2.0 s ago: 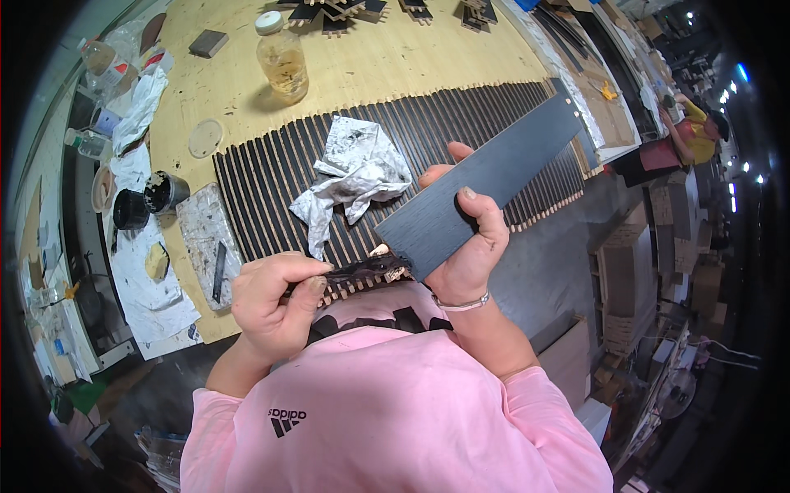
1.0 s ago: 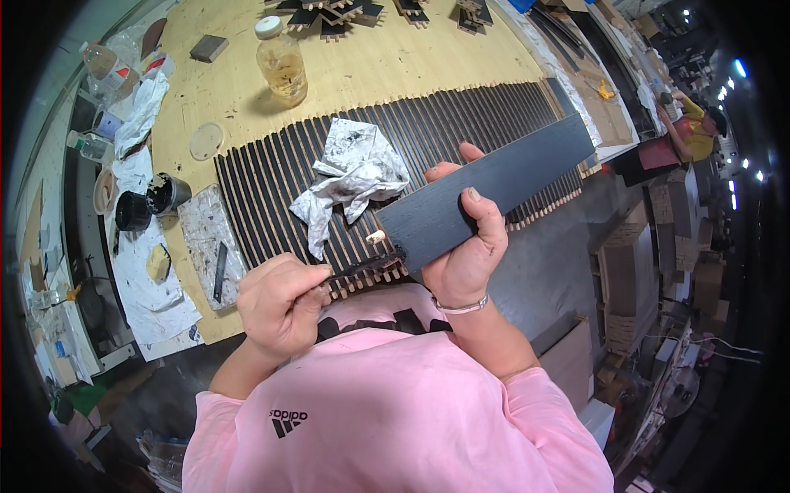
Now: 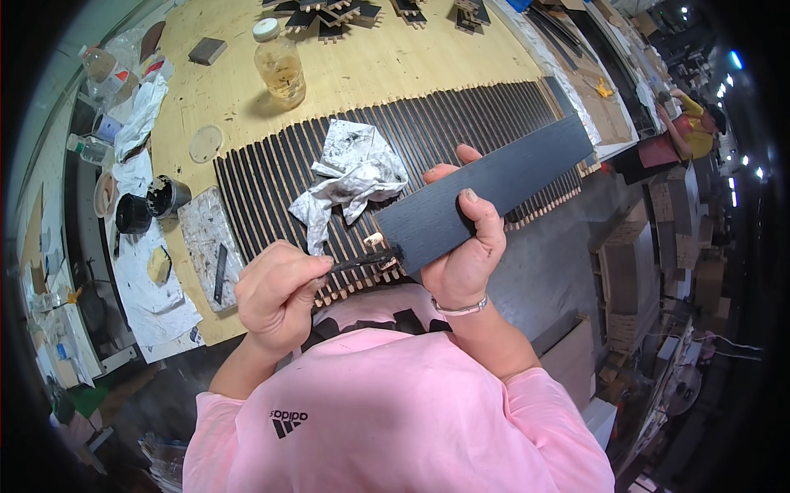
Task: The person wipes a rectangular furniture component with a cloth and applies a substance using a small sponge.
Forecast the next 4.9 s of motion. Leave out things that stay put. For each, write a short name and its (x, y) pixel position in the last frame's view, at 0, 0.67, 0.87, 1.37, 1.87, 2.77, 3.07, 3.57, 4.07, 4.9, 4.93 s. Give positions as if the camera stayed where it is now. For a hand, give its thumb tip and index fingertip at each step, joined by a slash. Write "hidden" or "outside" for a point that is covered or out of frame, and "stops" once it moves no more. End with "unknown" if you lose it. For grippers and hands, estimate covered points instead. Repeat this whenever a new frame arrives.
black board with dowels: (489, 192) (488, 195) (489, 196) (494, 199) (494, 201) (491, 197) (510, 198) (468, 170) (457, 76) outside outside
black-stained applicator tool: (357, 261) (357, 263) (356, 271) (345, 260) (349, 259) (341, 274) (220, 190) (160, 193) stops
left hand: (325, 272)/(324, 264) (325, 273)/(324, 265) (325, 278)/(325, 269) (306, 266)/(311, 259) (310, 263)/(316, 260) (301, 272)/(309, 273) (205, 205)/(207, 204) (160, 200)/(156, 200) (252, 229)/(244, 218) (249, 236)/(237, 226) (250, 240)/(238, 230)
right hand: (468, 196)/(463, 152) (470, 197)/(465, 152) (469, 200)/(466, 153) (472, 204)/(474, 153) (470, 207)/(473, 154) (473, 205)/(470, 156) (487, 209)/(488, 166) (451, 212)/(443, 171) (458, 100)/(456, 81) (405, 21)/(405, 20) (404, 30)/(403, 28)

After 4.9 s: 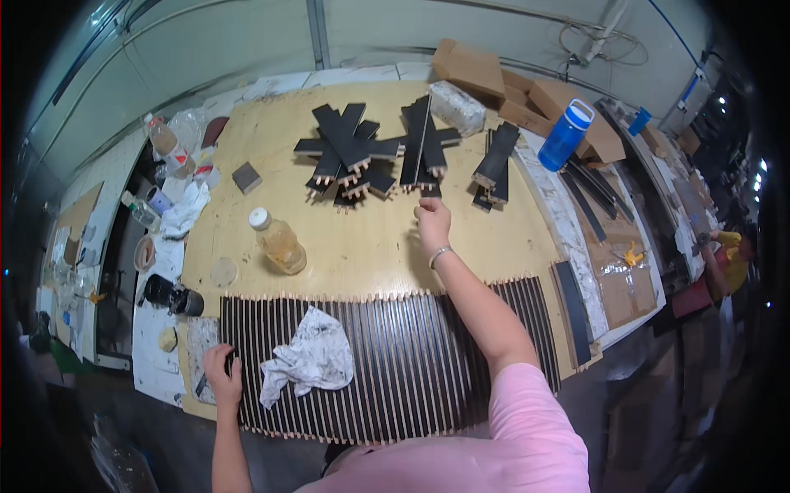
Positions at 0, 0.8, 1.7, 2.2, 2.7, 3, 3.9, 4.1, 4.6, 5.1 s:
stained white cloth: (310, 356) (310, 356) (310, 356) (369, 354) (391, 396) (429, 361) (338, 325) (346, 343) (335, 387) (335, 387)
black board with dowels: hidden hidden (548, 320) (536, 328) (472, 323) (408, 359) (425, 385) (427, 386) (502, 397) (404, 436)
left hand: (236, 363)/(229, 351) (231, 353)/(227, 345) (262, 352)/(255, 329) (364, 361)/(366, 340) (392, 412)/(405, 402) (414, 368)/(431, 344) (332, 308)/(330, 287) (344, 330)/(344, 320) (284, 361)/(280, 353) (220, 389)/(212, 376)
right hand: (419, 205)/(420, 200) (470, 307)/(468, 297) (556, 336)/(554, 341) (541, 346)/(533, 321) (488, 325)/(453, 336) (441, 365)/(411, 366) (463, 401)/(427, 402) (471, 405)/(432, 402) (480, 448)/(466, 400) (395, 459)/(385, 440)

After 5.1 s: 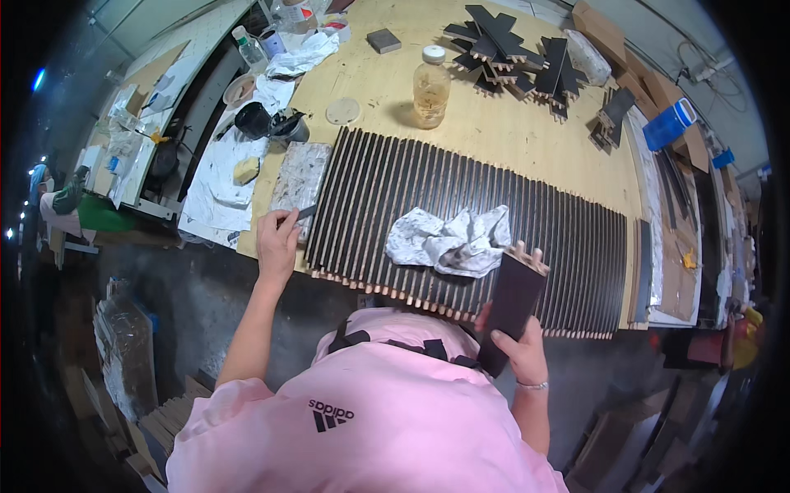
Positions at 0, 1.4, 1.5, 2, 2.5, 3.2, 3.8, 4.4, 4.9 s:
black board with dowels: (512, 308) (468, 377) (466, 379) (472, 385) (469, 388) (478, 378) stops
thin metal scraper blade: (300, 214) (429, 363) (431, 380) (443, 383) (442, 363) (438, 389) (450, 382) (460, 368) (455, 369)
left hand: (296, 231)/(294, 213) (412, 360)/(418, 355) (415, 366)/(422, 362) (423, 367)/(429, 363) (423, 353)/(430, 349) (415, 373)/(428, 374) (423, 369)/(438, 370) (433, 353)/(448, 352) (429, 358)/(445, 355)
right hand: (495, 334)/(489, 310) (452, 388)/(464, 373) (453, 390)/(465, 376) (459, 387)/(468, 381) (458, 387)/(468, 378) (471, 386)/(486, 375) (475, 383)/(490, 372) stops

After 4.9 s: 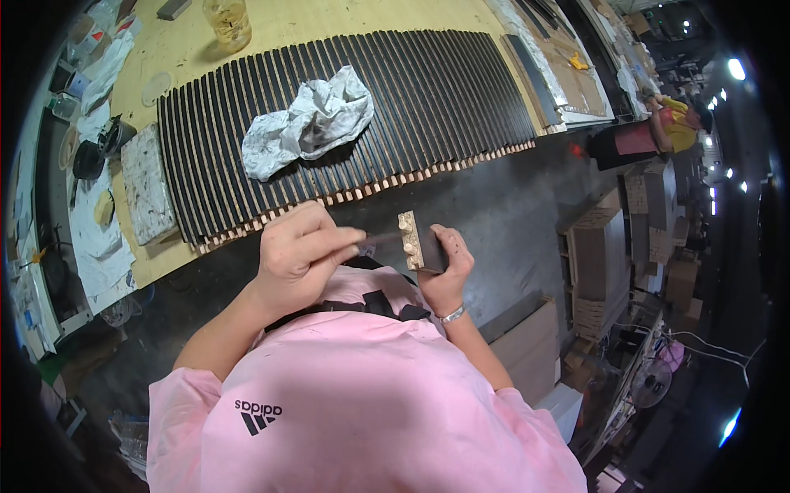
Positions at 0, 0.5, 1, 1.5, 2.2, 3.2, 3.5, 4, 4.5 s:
stained white cloth: (309, 123) (309, 123) (309, 123) (309, 123) (309, 123) (451, 210) (361, 188) (371, 211) (393, 94)
black board with dowels: (425, 248) (426, 247) (418, 245) (446, 239) (444, 220) (508, 169) (494, 196) (474, 180) (423, 169)
thin metal scraper blade: (377, 239) (369, 233) (367, 237) (203, 178) (119, 208) (133, 195) stops
left hand: (351, 251)/(362, 236) (348, 253)/(356, 240) (349, 251)/(354, 239) (199, 204)/(195, 191) (122, 218)/(122, 216) (397, 228)/(441, 237) (339, 209)/(361, 198) (374, 234)/(384, 211) (407, 132)/(405, 102)
right hand: (419, 249)/(431, 230) (419, 247)/(434, 231) (417, 251)/(432, 232) (440, 243)/(447, 227) (432, 239)/(434, 221) (536, 163)/(494, 154) (555, 172)/(520, 157) (524, 141)/(482, 131) (453, 147)/(415, 137)

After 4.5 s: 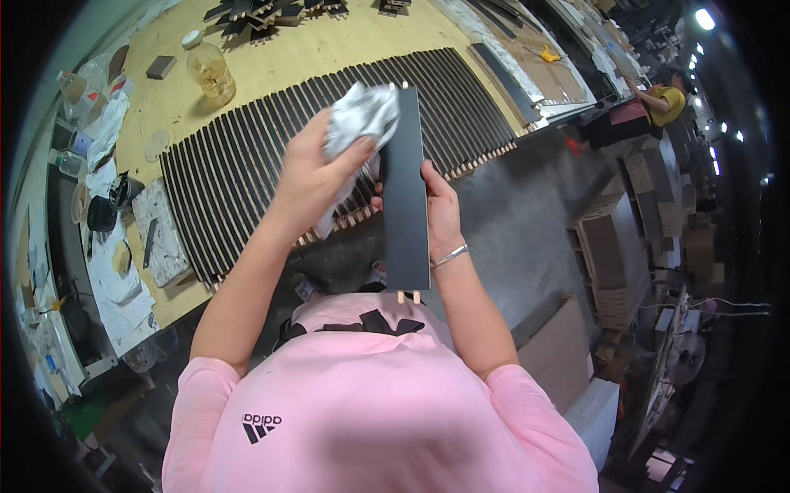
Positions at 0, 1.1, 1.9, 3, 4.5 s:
stained white cloth: (358, 127) (399, 197) (319, 172) (305, 179) (456, 138)
black board with dowels: (405, 189) (387, 205) (490, 132) (505, 77) (505, 77)
black board with dowels: hidden hidden hidden (477, 101) (416, 140)
left hand: (375, 158)/(371, 132) (379, 234)/(390, 213) (328, 169)/(328, 157) (312, 178)/(309, 166) (439, 160)/(459, 123)
right hand: (429, 163)/(393, 160) (416, 187)/(384, 181) (490, 125)/(493, 112) (481, 97)/(477, 105) (455, 133)/(427, 129)

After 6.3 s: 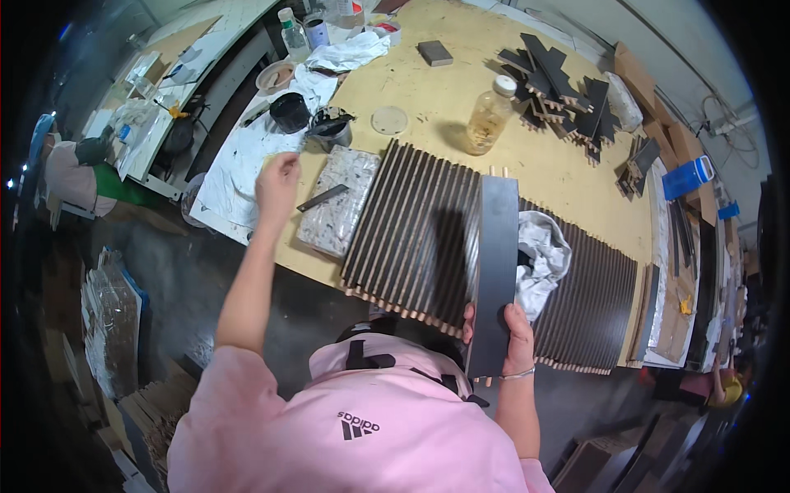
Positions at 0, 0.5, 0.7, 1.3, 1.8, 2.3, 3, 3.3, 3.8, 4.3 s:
black board with dowels: (495, 276) (477, 233) (479, 228) (493, 237) (460, 253) (451, 261) (487, 224) (506, 227) (499, 232) (491, 227)
small yellow sponge: (273, 165) (389, 219) (439, 260) (405, 313) (427, 259) (397, 162) (436, 252) (397, 269) (273, 172) (262, 175)
left hand: (312, 171)/(311, 161) (374, 230)/(372, 202) (422, 284)/(436, 255) (391, 325)/(411, 310) (403, 260)/(428, 253) (381, 180)/(397, 160) (424, 271)/(437, 246) (385, 282)/(397, 261) (274, 174)/(272, 158) (322, 127)/(319, 123)
right hand: (517, 308)/(489, 297) (472, 257)/(467, 239) (479, 253)/(476, 232) (489, 255)/(484, 235) (462, 288)/(451, 264) (455, 307)/(445, 281) (481, 257)/(479, 233) (499, 255)/(499, 234) (497, 254)/(491, 236) (499, 240)/(487, 226)

